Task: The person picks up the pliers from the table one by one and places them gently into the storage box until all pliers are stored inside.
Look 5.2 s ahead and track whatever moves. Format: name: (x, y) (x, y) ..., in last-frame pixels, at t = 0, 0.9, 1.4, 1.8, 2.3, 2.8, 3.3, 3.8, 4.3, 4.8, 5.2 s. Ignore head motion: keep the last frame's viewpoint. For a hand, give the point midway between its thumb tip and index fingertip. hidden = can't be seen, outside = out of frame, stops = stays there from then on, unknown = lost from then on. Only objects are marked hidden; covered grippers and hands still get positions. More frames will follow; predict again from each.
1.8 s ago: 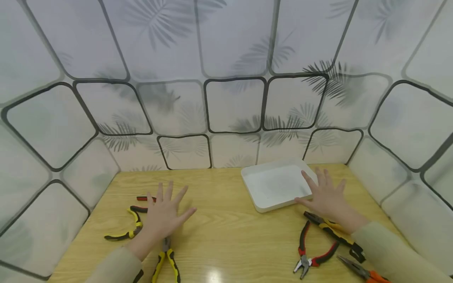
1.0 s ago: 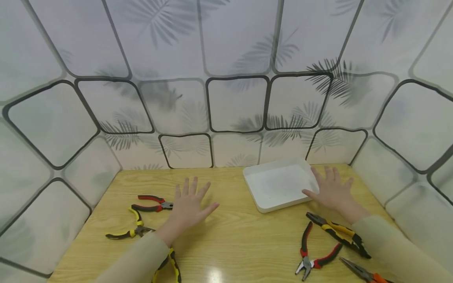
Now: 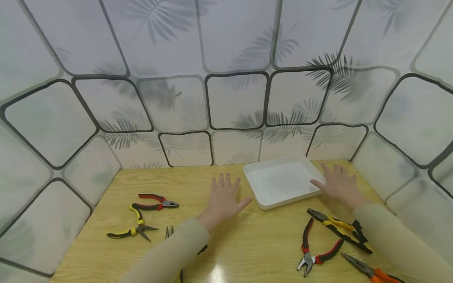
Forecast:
white plastic storage tray: (283, 182) (284, 182) (284, 183) (283, 182) (278, 182) (267, 176) (262, 177) (256, 183) (251, 185) (247, 185) (244, 186)
left hand: (245, 188) (257, 191) (255, 190) (253, 190) (247, 189) (236, 182) (229, 183) (222, 188) (216, 189) (211, 189) (208, 190)
right hand: (316, 172) (319, 175) (318, 176) (316, 176) (312, 176) (301, 174) (295, 177) (291, 183) (286, 185) (281, 186) (278, 187)

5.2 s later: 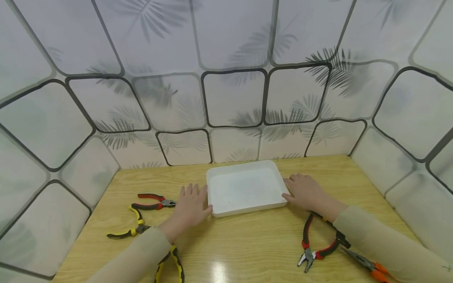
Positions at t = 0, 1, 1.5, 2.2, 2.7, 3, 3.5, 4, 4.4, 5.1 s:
white plastic storage tray: (247, 189) (239, 194) (235, 195) stops
left hand: (209, 196) (199, 200) (195, 201) (195, 203) stops
right hand: (282, 188) (275, 195) (272, 197) (271, 199) (271, 199) (271, 198) (273, 197) (276, 198) (277, 201) (283, 210)

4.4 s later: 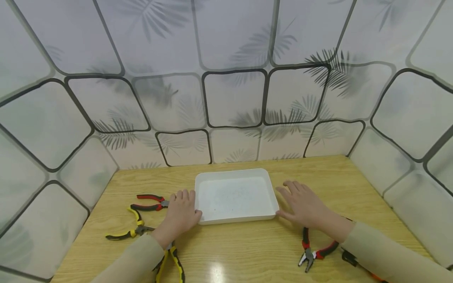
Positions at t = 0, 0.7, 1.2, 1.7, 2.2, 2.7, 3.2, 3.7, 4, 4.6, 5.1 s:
right hand: (277, 200) (283, 209) (287, 216) (292, 222) (299, 230) (304, 236) (306, 240) (307, 243) (309, 241) (313, 239) (313, 241)

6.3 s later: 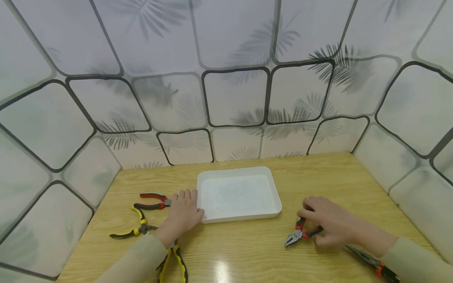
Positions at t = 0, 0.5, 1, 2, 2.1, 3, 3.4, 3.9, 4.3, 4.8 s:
red and black combination pliers: (306, 230) (302, 222) (297, 213) (280, 197) (279, 197) (266, 192) (262, 193) (256, 195) (251, 198) (249, 201)
right hand: (307, 226) (304, 218) (299, 210) (284, 196) (282, 195) (270, 191) (266, 192) (260, 194) (255, 197) (252, 200)

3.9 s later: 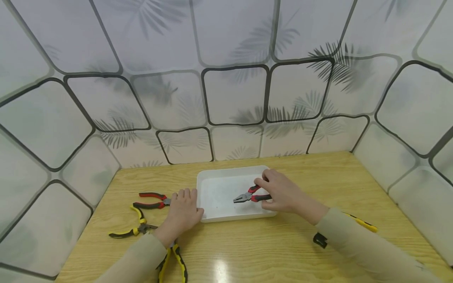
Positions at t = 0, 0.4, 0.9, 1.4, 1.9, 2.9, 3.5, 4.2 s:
red and black combination pliers: (256, 194) (251, 197) (248, 200) (247, 202) (247, 204) (245, 209) stops
right hand: (260, 193) (255, 196) (251, 198) stops

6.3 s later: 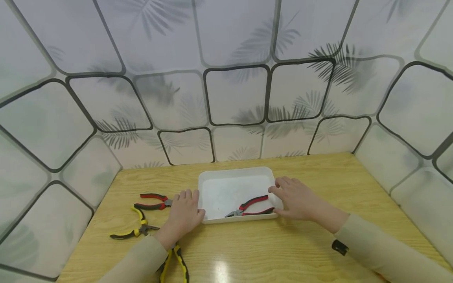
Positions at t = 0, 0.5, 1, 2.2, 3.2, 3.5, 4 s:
right hand: (272, 201) (278, 198) (283, 195) (295, 197) (307, 201) (309, 203) (315, 203)

